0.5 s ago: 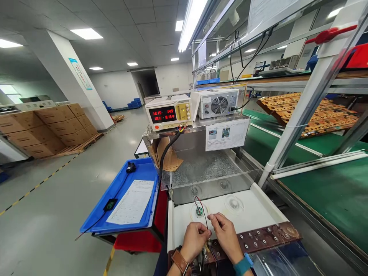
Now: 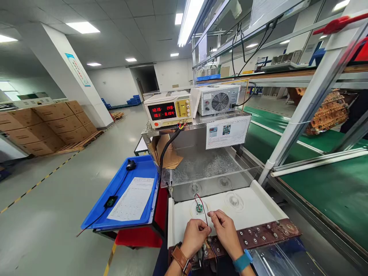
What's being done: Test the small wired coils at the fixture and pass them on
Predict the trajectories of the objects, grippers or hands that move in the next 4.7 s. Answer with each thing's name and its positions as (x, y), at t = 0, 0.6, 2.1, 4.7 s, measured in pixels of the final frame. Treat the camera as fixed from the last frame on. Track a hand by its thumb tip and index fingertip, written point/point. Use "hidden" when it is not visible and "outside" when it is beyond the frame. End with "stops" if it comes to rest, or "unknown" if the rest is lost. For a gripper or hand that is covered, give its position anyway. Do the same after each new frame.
small round coil with red and black wires: (199, 208) (199, 208) (199, 208) (339, 192)
left hand: (209, 229)/(209, 233) (209, 229)/(209, 233) (212, 225)/(210, 232) (304, 201)/(287, 203)
right hand: (210, 212)/(209, 221) (210, 212)/(208, 220) (212, 210)/(209, 217) (340, 192)/(345, 192)

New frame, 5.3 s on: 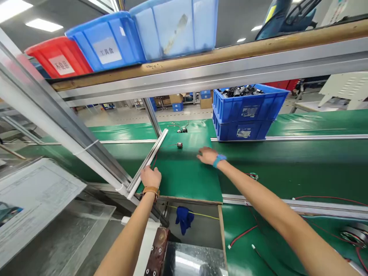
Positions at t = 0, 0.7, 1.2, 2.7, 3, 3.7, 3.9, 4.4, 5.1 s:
small round coil with red and black wires: (252, 177) (261, 168) (275, 153) outside outside hidden hidden outside hidden
right hand: (198, 155)/(200, 153) (239, 177)/(240, 172) (276, 155)/(258, 142) outside outside outside outside outside unknown

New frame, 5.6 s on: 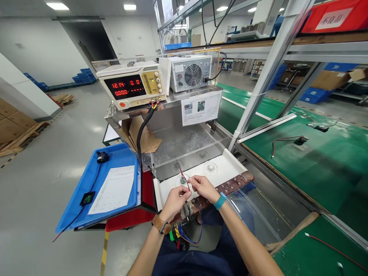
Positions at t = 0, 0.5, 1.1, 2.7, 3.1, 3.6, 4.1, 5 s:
small round coil with red and black wires: (183, 180) (184, 180) (184, 180) (209, 160) (304, 149) (310, 151) stops
small round coil with red and black wires: hidden hidden hidden hidden outside outside outside (180, 180)
left hand: (193, 191)/(191, 195) (192, 192)/(193, 196) (193, 192)/(193, 196) (208, 171)/(202, 174) (270, 152)/(259, 147) unknown
right hand: (189, 179)/(191, 187) (192, 185)/(193, 188) (192, 185)/(193, 188) (206, 161)/(209, 159) (308, 151)/(310, 151) outside outside (179, 182)/(181, 177)

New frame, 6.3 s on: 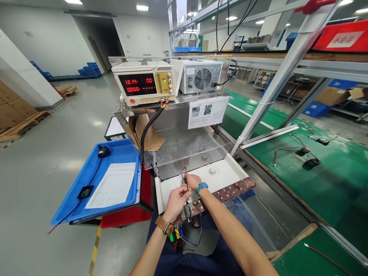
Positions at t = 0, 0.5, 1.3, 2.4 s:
small round coil with red and black wires: (185, 180) (185, 180) (185, 180) (197, 170)
left hand: (193, 191)/(192, 192) (198, 193)/(195, 192) (196, 196)/(195, 195) (195, 179)/(189, 178)
right hand: (183, 185)/(185, 179) (182, 185)/(186, 178) (183, 186)/(185, 179) (193, 170)/(196, 166)

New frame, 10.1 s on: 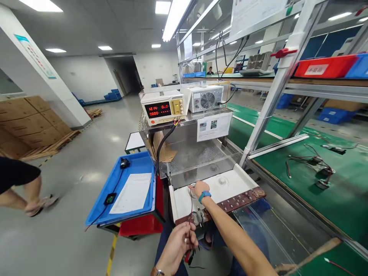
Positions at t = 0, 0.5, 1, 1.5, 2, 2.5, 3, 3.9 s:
left hand: (193, 222)/(194, 229) (193, 203)/(198, 207) (202, 195)/(202, 197) (196, 196)/(194, 197) (208, 198)/(205, 197) (210, 201)/(207, 200) (209, 202)/(207, 201) (204, 206)/(204, 203)
right hand: (190, 187)/(197, 187) (194, 193)/(197, 188) stops

